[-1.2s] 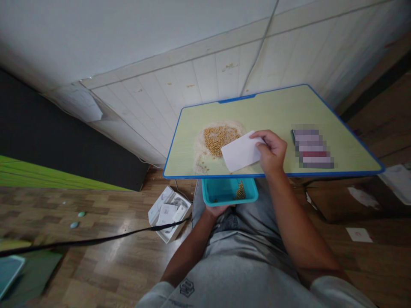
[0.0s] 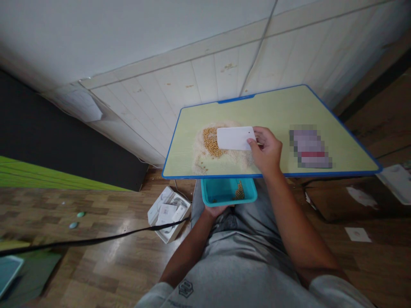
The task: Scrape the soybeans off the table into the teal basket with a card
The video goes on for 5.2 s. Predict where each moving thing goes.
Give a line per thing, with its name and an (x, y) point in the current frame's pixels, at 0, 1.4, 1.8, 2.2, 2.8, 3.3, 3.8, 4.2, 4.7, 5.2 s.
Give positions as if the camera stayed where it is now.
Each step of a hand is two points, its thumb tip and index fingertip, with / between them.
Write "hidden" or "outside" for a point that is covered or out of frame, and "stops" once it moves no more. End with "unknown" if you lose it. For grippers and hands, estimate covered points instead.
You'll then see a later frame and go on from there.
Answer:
white card: (236, 139) (229, 157) (229, 157) (226, 156) (224, 153) (218, 153) (216, 155) (217, 157) (221, 157) (224, 155)
right hand: (246, 139)/(247, 131) (236, 150)/(238, 145) (236, 150)/(238, 145) (235, 151)/(236, 145) (232, 151)/(236, 145) (227, 150)/(230, 145) (223, 152)/(226, 146) (225, 153)/(226, 147) (227, 154)/(231, 148) (231, 151)/(235, 146)

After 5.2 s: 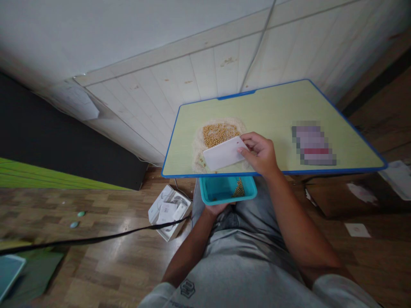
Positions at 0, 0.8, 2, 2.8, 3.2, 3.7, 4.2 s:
white card: (225, 153) (224, 150) (232, 144) (232, 144) (239, 138) (237, 140) (232, 151)
right hand: (232, 149)/(236, 144) (233, 147)/(235, 142) (239, 140)/(243, 137) (240, 139)/(244, 136) (247, 135)/(252, 133) (246, 139)/(249, 135) (240, 145)/(244, 140)

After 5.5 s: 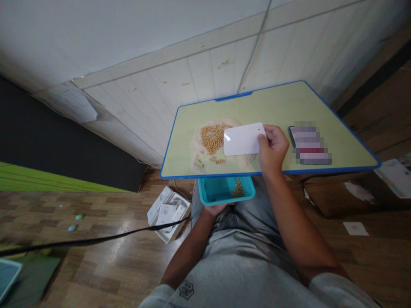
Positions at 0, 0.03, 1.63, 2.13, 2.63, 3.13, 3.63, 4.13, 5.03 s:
white card: (244, 139) (243, 139) (235, 150) (233, 150) (229, 151) (230, 153) (236, 143) (236, 144) (233, 150)
right hand: (256, 133)/(256, 130) (256, 133)/(256, 130) (244, 139)/(245, 137) (242, 139)/(243, 137) (240, 143)/(239, 140) (240, 143)/(240, 141) (246, 136)/(249, 134) (244, 137)/(246, 136) (242, 141)/(243, 138)

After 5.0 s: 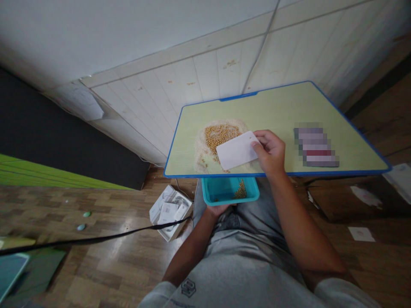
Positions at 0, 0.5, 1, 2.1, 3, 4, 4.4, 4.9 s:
white card: (238, 151) (238, 153) (239, 152) (250, 162) (247, 157) (247, 162) (244, 165) (257, 155)
right hand: (246, 141)/(248, 138) (247, 143)/(248, 139) (249, 141)/(250, 139) (260, 162)/(268, 160) (258, 159)/(262, 152) (256, 162)/(259, 160) (253, 165)/(256, 161) (266, 158)/(270, 155)

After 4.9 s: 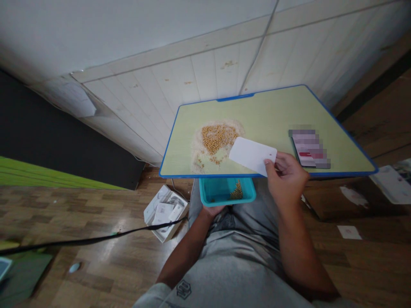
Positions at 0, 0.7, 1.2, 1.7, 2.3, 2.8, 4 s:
white card: (253, 156) (240, 154) (237, 156) (231, 161) (248, 157) (245, 156) (235, 159)
right hand: (262, 159)/(265, 157) (250, 159)/(251, 155) (246, 159)/(248, 156) (239, 162)/(241, 160) (258, 160)/(261, 156) (254, 160)/(258, 158) (246, 161)/(248, 159)

